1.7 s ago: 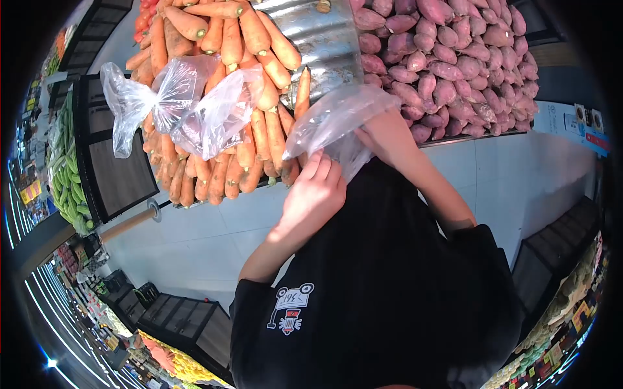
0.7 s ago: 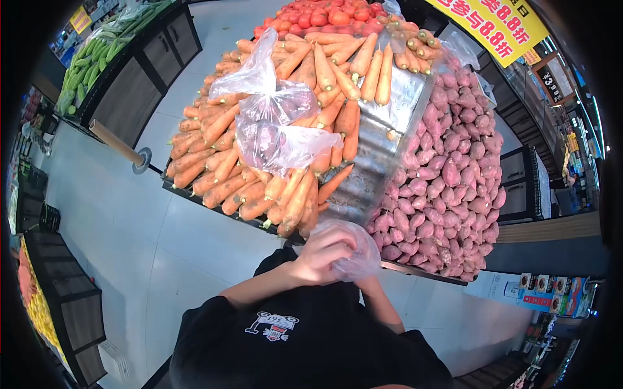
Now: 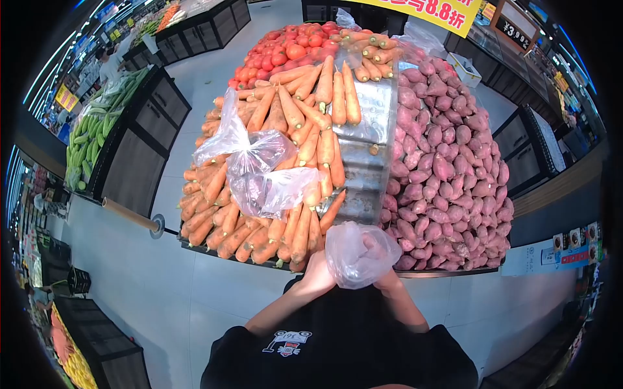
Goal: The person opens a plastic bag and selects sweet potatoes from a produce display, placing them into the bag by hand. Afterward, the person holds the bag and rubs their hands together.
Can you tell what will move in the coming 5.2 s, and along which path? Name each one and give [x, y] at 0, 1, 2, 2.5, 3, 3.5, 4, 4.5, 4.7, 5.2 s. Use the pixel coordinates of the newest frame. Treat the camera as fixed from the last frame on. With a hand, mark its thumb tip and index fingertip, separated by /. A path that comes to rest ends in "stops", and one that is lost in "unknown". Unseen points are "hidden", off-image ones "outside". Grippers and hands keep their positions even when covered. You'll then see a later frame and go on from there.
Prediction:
empty clear plastic bag: [360, 255] [395, 243] [338, 270] [336, 256] [356, 236] [369, 246] [333, 206] [281, 63] [284, 85] [286, 86]
left hand: [351, 267]/[347, 256] [348, 269]/[350, 240] [336, 240]/[332, 254] [335, 237]/[326, 236] [348, 239]/[355, 222] [364, 259]/[366, 227] [330, 211]/[336, 200] [301, 76]/[284, 60] [302, 94]/[289, 66] [232, 166]/[206, 164]
right hand: [355, 256]/[352, 234] [427, 214]/[417, 220] [324, 288]/[326, 216] [328, 246]/[320, 247] [366, 226]/[365, 205] [407, 206]/[389, 226] [380, 209]/[351, 190] [366, 233]/[342, 220] [367, 233]/[345, 220] [344, 236]/[327, 232]

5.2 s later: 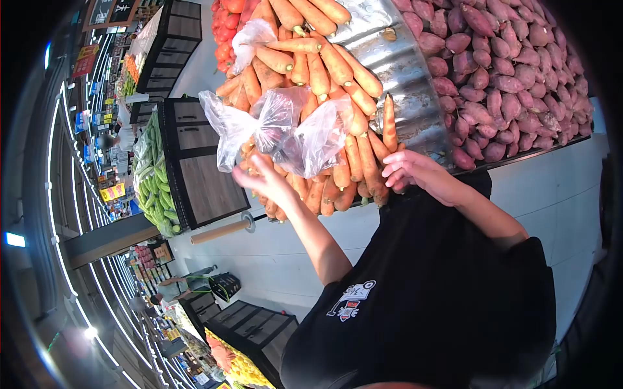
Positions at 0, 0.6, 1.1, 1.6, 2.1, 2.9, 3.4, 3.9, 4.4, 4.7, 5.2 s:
clear plastic bag of sweet potatoes: [257, 123] [242, 114] [318, 129] [411, 126] [437, 159] [433, 169] [427, 168] [431, 159] [438, 148] [442, 150] [431, 150]
left hand: [252, 155]/[234, 165] [207, 107]/[208, 110] [334, 131]/[316, 114] [401, 136]/[399, 122] [432, 209]/[425, 165] [395, 177]/[393, 177] [396, 171]/[393, 164] [399, 143]/[406, 147] [410, 143]/[403, 142] [437, 158]/[431, 161] [415, 159]/[415, 153]
right hand: [402, 163]/[383, 164] [454, 149]/[433, 146] [471, 148]/[453, 146] [437, 169]/[436, 163] [454, 148]/[443, 145] [454, 161]/[457, 143] [442, 147]/[435, 146] [428, 128]/[425, 120] [429, 163]/[431, 163] [431, 169]/[434, 170] [437, 176]/[433, 164]

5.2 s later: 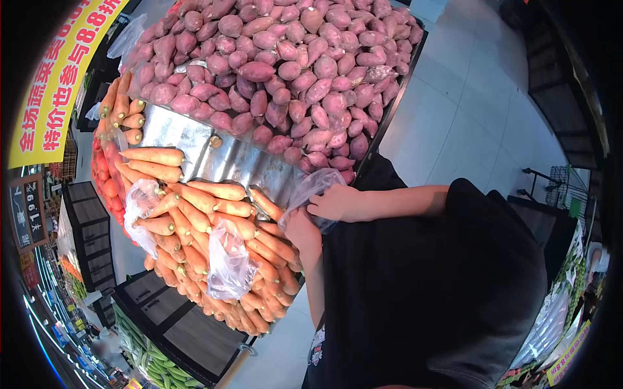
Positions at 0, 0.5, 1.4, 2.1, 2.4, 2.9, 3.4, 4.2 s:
purple sweet potato: hidden [375, 116] [370, 113] [349, 142] [306, 215] [306, 215] hidden hidden
right hand: [328, 213]/[317, 208] [367, 113]/[374, 107] [358, 113]/[367, 105] [339, 146]/[343, 133] [324, 227]/[306, 207] [321, 227]/[301, 208] [306, 176]/[293, 154] [295, 144]/[287, 133]

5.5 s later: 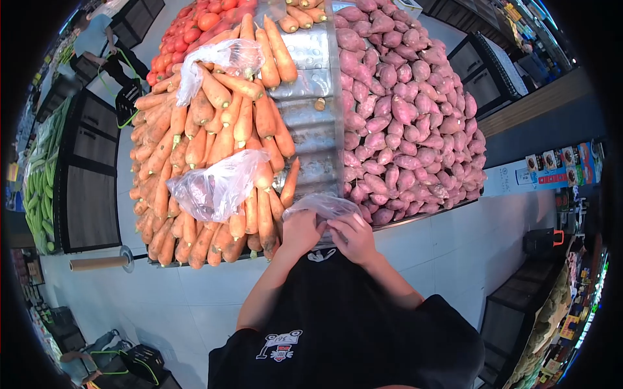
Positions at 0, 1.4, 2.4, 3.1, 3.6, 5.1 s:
purple sweet potato: hidden [423, 148] [413, 177] [342, 223] hidden hidden
purple sweet potato: hidden hidden hidden hidden [364, 121] [354, 220]
left hand: [323, 224]/[314, 219] [320, 220]/[314, 210] [330, 223]/[322, 216] [345, 223]/[344, 216] [322, 225]/[318, 222] [331, 222]/[331, 215]
right hand: [333, 230]/[332, 222] [413, 158]/[431, 143] [401, 175]/[408, 165] [343, 235]/[338, 208] [359, 133]/[362, 112] [346, 241]/[342, 222]

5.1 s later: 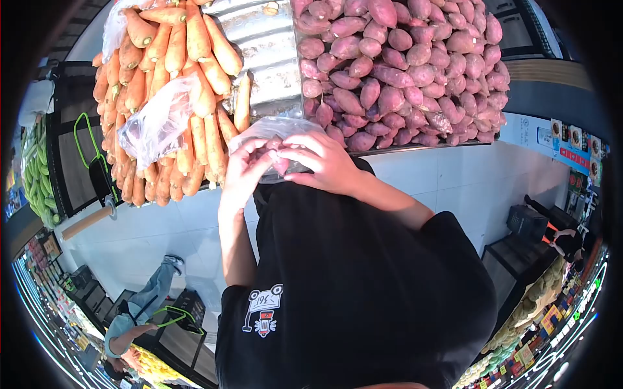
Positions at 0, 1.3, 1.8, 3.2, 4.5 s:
purple sweet potato: hidden [466, 52] [468, 74] hidden hidden
left hand: [274, 153]/[277, 143] [283, 151]/[279, 148] [285, 148]/[280, 145] [271, 160]/[271, 156] [283, 141]/[282, 131]
right hand: [291, 177]/[282, 154] [448, 41]/[468, 43] [454, 59]/[477, 59] [303, 117]/[306, 95] [315, 98]/[319, 84]

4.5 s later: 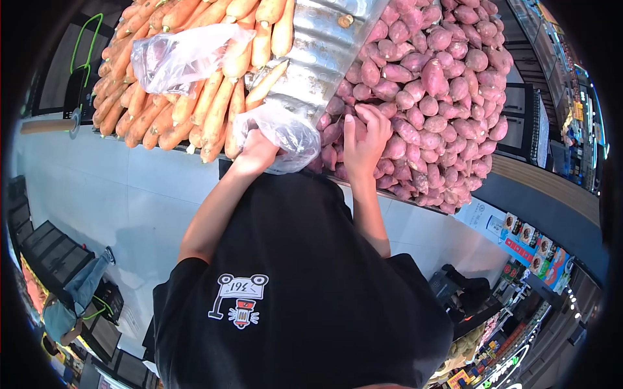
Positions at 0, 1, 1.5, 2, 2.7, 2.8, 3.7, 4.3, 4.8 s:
purple sweet potato: [358, 126] [304, 152] hidden hidden hidden hidden hidden hidden hidden
purple sweet potato: hidden hidden hidden hidden [377, 138] [362, 142] hidden hidden hidden
left hand: [285, 139]/[287, 130] [291, 156]/[294, 143] [278, 149]/[282, 143] [298, 138]/[299, 134] [282, 155]/[281, 143] [280, 153]/[277, 149] [281, 158]/[284, 148] [291, 172]/[288, 159] [268, 179]/[270, 172]
right hand: [347, 118]/[358, 109] [301, 162]/[313, 139] [366, 108]/[374, 97] [363, 107]/[373, 102] [363, 130]/[378, 118] [347, 144]/[359, 131] [337, 127]/[344, 115] [322, 148]/[315, 142] [301, 141]/[298, 134]

